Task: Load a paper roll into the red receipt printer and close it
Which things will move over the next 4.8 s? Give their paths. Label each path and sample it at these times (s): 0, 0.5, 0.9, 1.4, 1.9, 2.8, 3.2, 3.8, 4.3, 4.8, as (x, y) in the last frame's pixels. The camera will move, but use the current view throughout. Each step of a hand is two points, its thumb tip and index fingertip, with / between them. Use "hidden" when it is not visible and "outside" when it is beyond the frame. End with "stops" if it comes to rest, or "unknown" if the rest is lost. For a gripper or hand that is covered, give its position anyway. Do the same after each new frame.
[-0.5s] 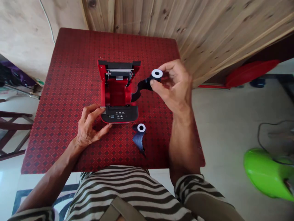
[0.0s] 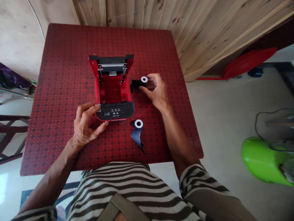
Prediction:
red and black receipt printer: (113, 90) (113, 90) (113, 90) (113, 90) (113, 90) (114, 95) (114, 97) (114, 96) (114, 89) (114, 89)
dark paper roll with bluish tail: (138, 125) (139, 124) (137, 106) (112, 94) (110, 96) (111, 98) hidden hidden hidden hidden
left hand: (108, 122)/(100, 106) (108, 121)/(100, 106) (107, 122)/(100, 106) (107, 123)/(100, 107) (108, 122)/(99, 107) (104, 84)/(110, 73) (111, 121)/(113, 99) (112, 128)/(108, 100) (110, 122)/(102, 106) (110, 122)/(100, 107)
right hand: (140, 88)/(146, 78) (141, 128)/(134, 120) (136, 114)/(125, 104) (115, 93)/(110, 96) (115, 93)/(109, 95) (113, 105)/(110, 111) (116, 110)/(112, 112) (134, 110)/(132, 103) (134, 115)/(135, 121) (134, 115)/(135, 121)

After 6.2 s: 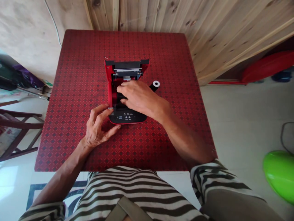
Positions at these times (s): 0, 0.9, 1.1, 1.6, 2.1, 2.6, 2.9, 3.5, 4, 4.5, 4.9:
black paper roll with white end: (155, 85) (155, 85) (155, 85) (155, 85) (155, 85) (156, 85) (168, 86) (127, 96) (124, 97) (125, 98) (124, 102)
dark paper roll with bluish tail: (122, 97) (147, 133) (147, 133) stops
right hand: (123, 98)/(119, 96) (148, 137)/(144, 128) (147, 138)/(143, 129) (146, 137)/(144, 129) (149, 137)/(145, 123) (150, 90)/(152, 82) (159, 91)/(163, 84) (125, 100)/(123, 97) (126, 98)/(123, 94) (123, 97)/(122, 97) (124, 114)/(122, 104)

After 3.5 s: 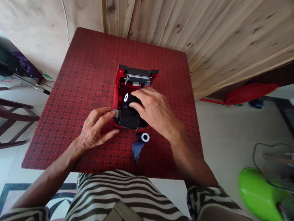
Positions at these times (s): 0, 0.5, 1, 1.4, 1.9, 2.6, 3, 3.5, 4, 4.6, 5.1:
left hand: (117, 130)/(116, 112) (117, 131)/(116, 112) (116, 129)/(117, 111) (113, 124)/(110, 104) (123, 78)/(119, 50) (126, 134)/(125, 106) (126, 133)/(129, 106) (125, 132)/(111, 96) (125, 129)/(114, 100) (120, 125)/(118, 111) (121, 125)/(117, 111)
right hand: (129, 104)/(128, 100) (130, 101)/(128, 97) (126, 100)/(126, 100) (128, 117)/(128, 107) (135, 113)/(129, 114) (139, 118)/(130, 117) (141, 119)/(134, 116) (145, 112)/(138, 108) stops

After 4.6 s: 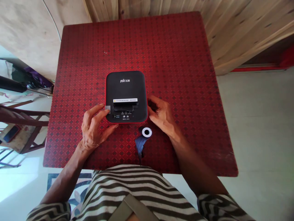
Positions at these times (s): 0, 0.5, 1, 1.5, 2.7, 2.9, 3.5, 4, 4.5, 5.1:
red and black receipt printer: (126, 97) (126, 97) (124, 91) stops
black paper roll with white end: (123, 99) (123, 99) (123, 99) (121, 95) (164, 82) stops
dark paper roll with bluish tail: (146, 133) (146, 133) (146, 133) (146, 133) (146, 133) (146, 133) (160, 131) (123, 95) (123, 97) (123, 98)
left hand: (117, 124)/(109, 110) (117, 123)/(108, 110) (119, 125)/(108, 110) (120, 125)/(109, 108) (119, 123)/(108, 107) (119, 123)/(109, 108) (120, 124)/(110, 108) (119, 124)/(109, 109) (119, 124)/(109, 108) (103, 86)/(86, 51)
right hand: (143, 106)/(138, 105) (143, 106)/(138, 103) (137, 96)/(132, 97) (122, 91)/(118, 94) (158, 88)/(164, 78) (174, 98)/(176, 93) (159, 139)/(151, 127) (128, 94)/(124, 98) (128, 93)/(124, 97) (126, 107)/(123, 109)

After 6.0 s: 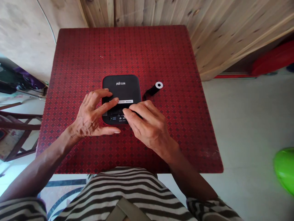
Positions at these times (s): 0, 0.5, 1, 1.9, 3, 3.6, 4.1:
red and black receipt printer: (121, 99) (121, 99) (121, 101) (122, 102) (120, 94) stops
left hand: (119, 132)/(119, 101) (120, 132)/(119, 101) (115, 126)/(105, 110) stops
right hand: (129, 115)/(121, 114) (143, 112)/(138, 105) (141, 107)/(135, 107) (142, 106)/(135, 107) (119, 96)/(117, 99) (119, 94)/(115, 95) (117, 93)/(109, 89)

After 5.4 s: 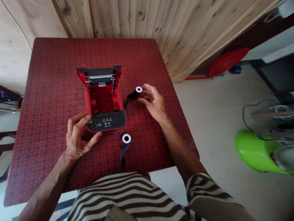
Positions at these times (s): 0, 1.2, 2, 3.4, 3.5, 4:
red and black receipt printer: (103, 101) (103, 101) (103, 101) (105, 106) stops
black paper roll with white end: (137, 91) (104, 103) (101, 109) hidden hidden hidden
left hand: (101, 131)/(90, 117) (101, 133)/(90, 117) (92, 138)/(84, 115) (107, 136)/(102, 109) (106, 136)/(100, 109) (99, 132)/(90, 120)
right hand: (136, 98)/(141, 86) (103, 103)/(101, 102) (100, 120)/(101, 120) (113, 120)/(105, 120) (113, 121)/(105, 120) (124, 109)/(121, 111)

